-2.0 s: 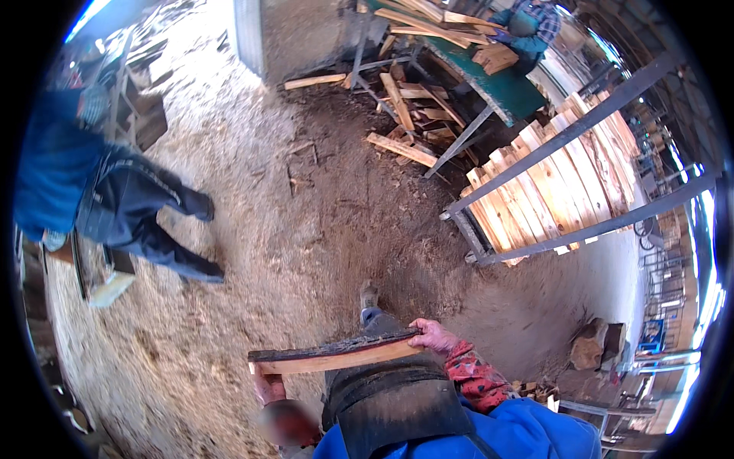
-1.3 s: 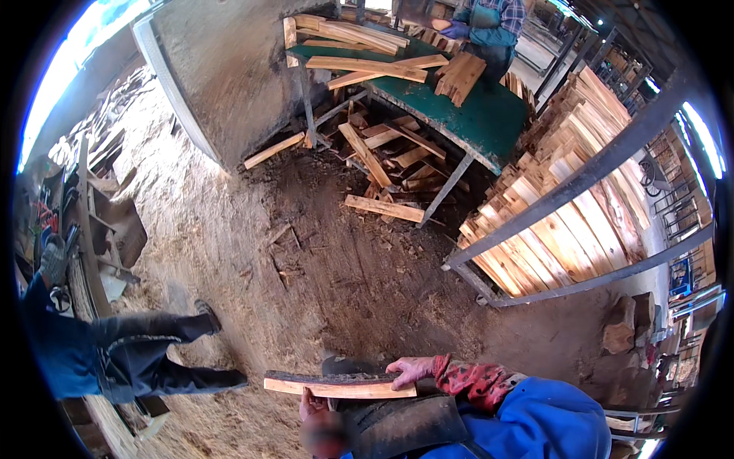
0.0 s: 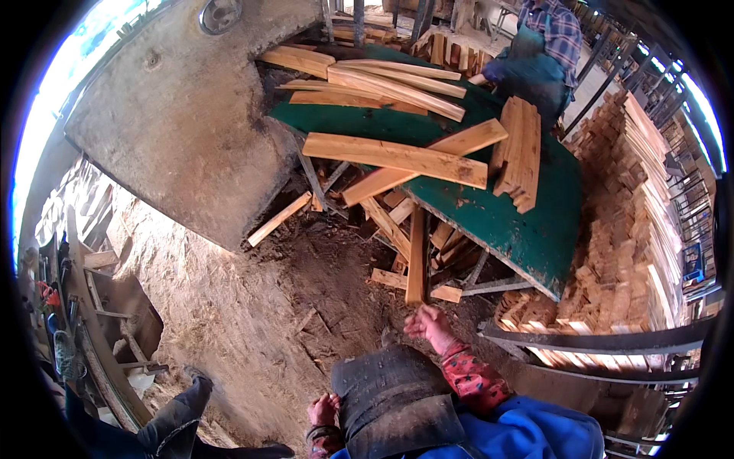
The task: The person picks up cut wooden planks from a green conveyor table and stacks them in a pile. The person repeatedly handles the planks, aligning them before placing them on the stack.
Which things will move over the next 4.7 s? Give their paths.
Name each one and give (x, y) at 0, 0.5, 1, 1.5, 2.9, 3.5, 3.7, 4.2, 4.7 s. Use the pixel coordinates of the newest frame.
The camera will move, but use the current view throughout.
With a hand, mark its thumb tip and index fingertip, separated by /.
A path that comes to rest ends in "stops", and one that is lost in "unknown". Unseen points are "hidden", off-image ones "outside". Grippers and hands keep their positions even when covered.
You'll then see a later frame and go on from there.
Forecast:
wide plank with offcuts bundled on it: (396, 157) (396, 157) (394, 158) (378, 158) (316, 131) (318, 148) (317, 147) (319, 147) (307, 135)
narrow wooden plank: (424, 162) (424, 162) (424, 162) (420, 159) hidden (349, 122) (350, 124) (342, 121) hidden
tapered wooden plank: hidden hidden hidden (379, 60) (379, 60) (394, 90) (392, 86) (327, 61) (292, 103)
left hand: (321, 393)/(326, 395) (294, 341)/(297, 344) (338, 233)/(343, 235) (354, 214)/(356, 212) (272, 129)/(274, 133) (302, 143)/(301, 148) (307, 144)/(305, 148) (306, 144)/(306, 149) (313, 138)/(311, 149)
right hand: (420, 312)/(415, 317) (386, 270)/(393, 263) (431, 197)/(435, 159) (426, 191)/(420, 161) (336, 164)/(346, 136) (399, 150)/(425, 136) (410, 139)/(418, 138) (377, 134)/(382, 123) (330, 134)/(329, 126)

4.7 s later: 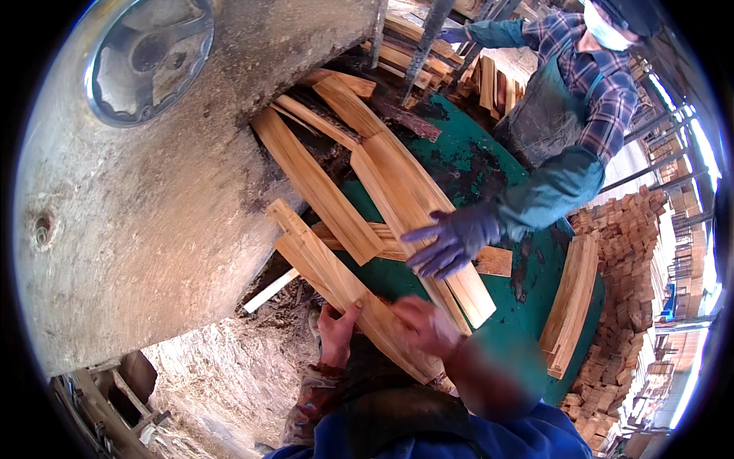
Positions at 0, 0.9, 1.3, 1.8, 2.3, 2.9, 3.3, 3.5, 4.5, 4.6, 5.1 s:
wide plank with offcuts bundled on it: (353, 304) (355, 305) (362, 309) (362, 308) (361, 304) (358, 305) (357, 309) (358, 311) (365, 316) stops
broad pale wooden plank: (315, 189) (319, 182) (363, 255) (418, 282) (445, 276) (445, 276) (445, 276) (445, 276) (409, 287) (408, 276) (390, 239)
dark red bark slab: hidden hidden (339, 162) (339, 162) (339, 162) (359, 233) (373, 282) (373, 282) (378, 299) stops
right hand: (396, 328)/(392, 310) (363, 257)/(369, 217) (415, 326)/(424, 282) (469, 331)/(480, 299) (384, 232)/(400, 206) (424, 307)/(426, 288) (414, 371)/(428, 329) (407, 375)/(420, 331) (456, 329)/(464, 326) (454, 317)/(462, 314) (427, 269)/(428, 229)

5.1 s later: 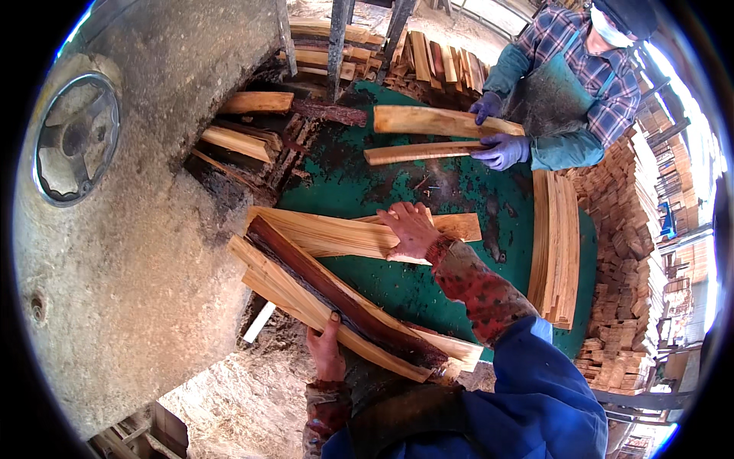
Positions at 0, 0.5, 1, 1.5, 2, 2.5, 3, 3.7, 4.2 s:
wide plank with offcuts bundled on it: (339, 317) (341, 317) (341, 313) (337, 316) (301, 291) (297, 287) (304, 283) stops
broad pale wooden plank: (342, 236) (383, 226) (361, 233) (317, 272) (278, 252) (277, 249) (284, 248) (294, 253) (301, 256)
flat orange-brown plank: (384, 232) (366, 240) (354, 249) hidden hidden hidden hidden hidden hidden
dark red bark slab: (335, 298) (337, 298) (334, 297) (303, 285) (270, 272) (256, 267) (252, 266) (286, 272) (279, 269)
left hand: (333, 316)/(325, 308) (333, 317)/(325, 308) (337, 316)/(328, 308) (346, 321)/(338, 315) (299, 294)/(298, 290) (304, 293)/(300, 288) (312, 291)/(313, 289) (300, 298)/(300, 293) (308, 304)/(304, 298)
right hand: (391, 255)/(381, 215) (426, 249)/(423, 218) (429, 276)/(429, 249) (387, 332)/(385, 302) (340, 310)/(340, 268) (359, 319)/(354, 276) (364, 312)/(361, 273) (339, 264)/(338, 241) (313, 121)/(316, 109)

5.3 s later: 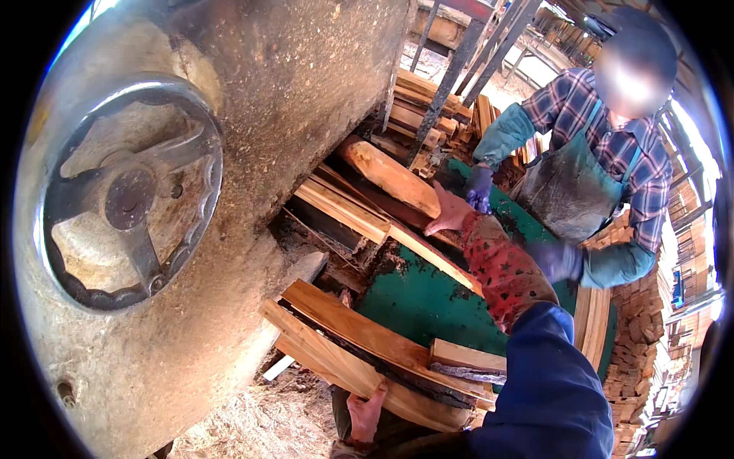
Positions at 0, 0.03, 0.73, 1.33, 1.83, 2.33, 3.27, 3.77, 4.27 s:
wide plank with offcuts bundled on it: (373, 365) (373, 365) (372, 365) (370, 369) (370, 368) (367, 369) (369, 374) (372, 373) (358, 372)
broad pale wooden plank: (373, 337) (373, 338) (372, 336) (376, 340) (377, 339) (380, 341) (385, 346) (383, 347) (352, 328)
rounded slab with bark strips: (392, 179) (396, 181) (427, 202) (469, 237) (527, 295) (523, 358) (556, 380) (536, 390) (469, 364)
left hand: (384, 385)/(378, 377) (384, 384)/(378, 377) (379, 383)/(370, 375) (373, 382)/(366, 375) (368, 381)/(360, 373) (362, 380)/(353, 374) (358, 378)/(353, 373) (358, 380)/(347, 374) (359, 379)/(354, 377)
right hand: (427, 232)/(437, 181) (427, 234)/(439, 183) (452, 261)/(455, 221) (468, 275)/(468, 246) (518, 336)/(527, 312) (513, 413)/(516, 387) (533, 432)/(533, 415) (521, 452)/(520, 426) (485, 434)/(494, 391)

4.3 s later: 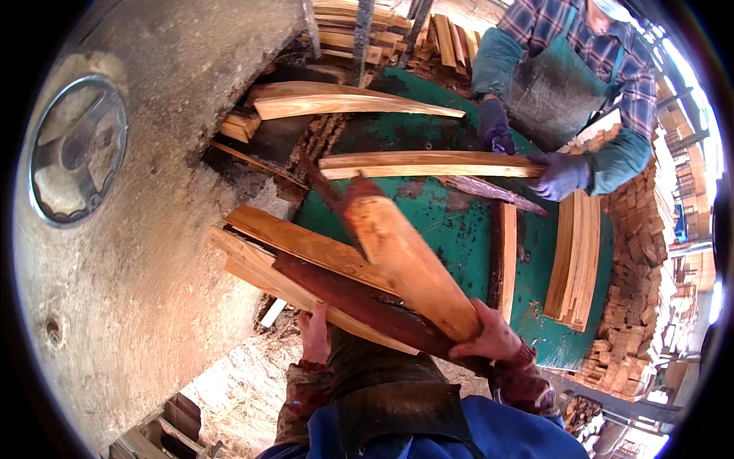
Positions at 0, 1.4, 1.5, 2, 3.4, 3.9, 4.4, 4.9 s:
thick bark-sided offcut: (503, 264) (503, 279) (502, 277) (466, 245) (389, 240) (387, 236) (388, 232) (393, 229)
rounded slab with bark strips: (411, 264) (371, 284) (370, 282) (372, 285) (375, 286) (377, 281) (375, 275) hidden
pair of pointed wooden offcuts: (344, 102) (344, 102) (344, 102) (344, 102) (366, 99) (386, 120) (453, 124) (277, 210)
left hand: (318, 297)/(318, 298) (320, 299)/(319, 300) (320, 300)/(319, 300) (320, 303)/(318, 306) (336, 315)/(329, 312) (334, 310)/(331, 309) (335, 305)/(332, 302) (337, 306)/(334, 300)
right hand: (449, 355)/(458, 302) (497, 275)/(522, 250) (495, 279)/(521, 255) (471, 282)/(486, 251) (383, 115)/(371, 92) (434, 154)/(425, 119) (493, 165)/(507, 148) (375, 289)/(379, 235)

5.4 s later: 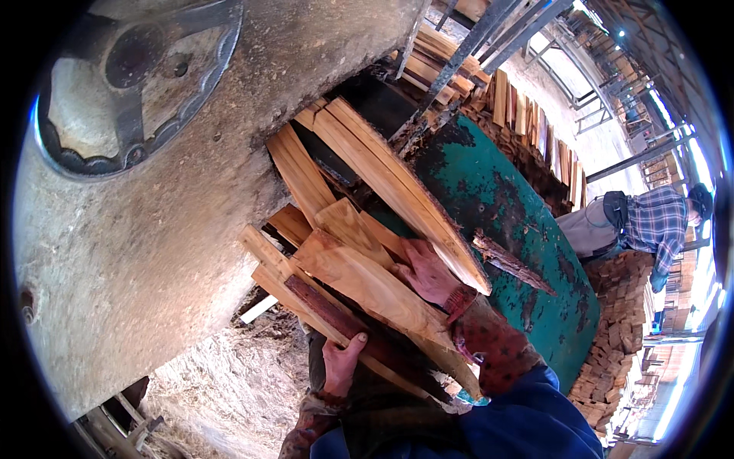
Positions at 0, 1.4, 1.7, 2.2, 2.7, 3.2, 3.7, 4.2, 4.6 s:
wide plank with offcuts bundled on it: (356, 312) (355, 337) (359, 331) (368, 325) stops
pair of pointed wooden offcuts: (373, 281) (361, 312) (375, 311) (382, 298) (395, 302) (397, 303) (398, 302) (391, 304) (392, 301)
light wooden plank: (303, 174) (353, 192) (394, 261) (375, 348) stops
pointed plank with reddish bark edge: hidden hidden hidden (469, 221) (469, 221) (452, 228) (453, 234) (486, 255) (546, 263)
left hand: (363, 336)/(356, 328) (369, 360)/(360, 352) (365, 352)/(356, 345) (345, 345)/(343, 339) (354, 340)/(348, 334) (356, 340)/(347, 333) (355, 339)/(350, 333) (359, 341)/(353, 334) (362, 342)/(356, 334)
right hand: (398, 270)/(405, 242) (409, 230)/(419, 223) (467, 311)/(478, 314) (429, 382)/(437, 377) (474, 281)/(484, 261) (489, 293)/(503, 278) (471, 280)/(493, 254) (512, 301)/(528, 280) (552, 318)/(561, 307)

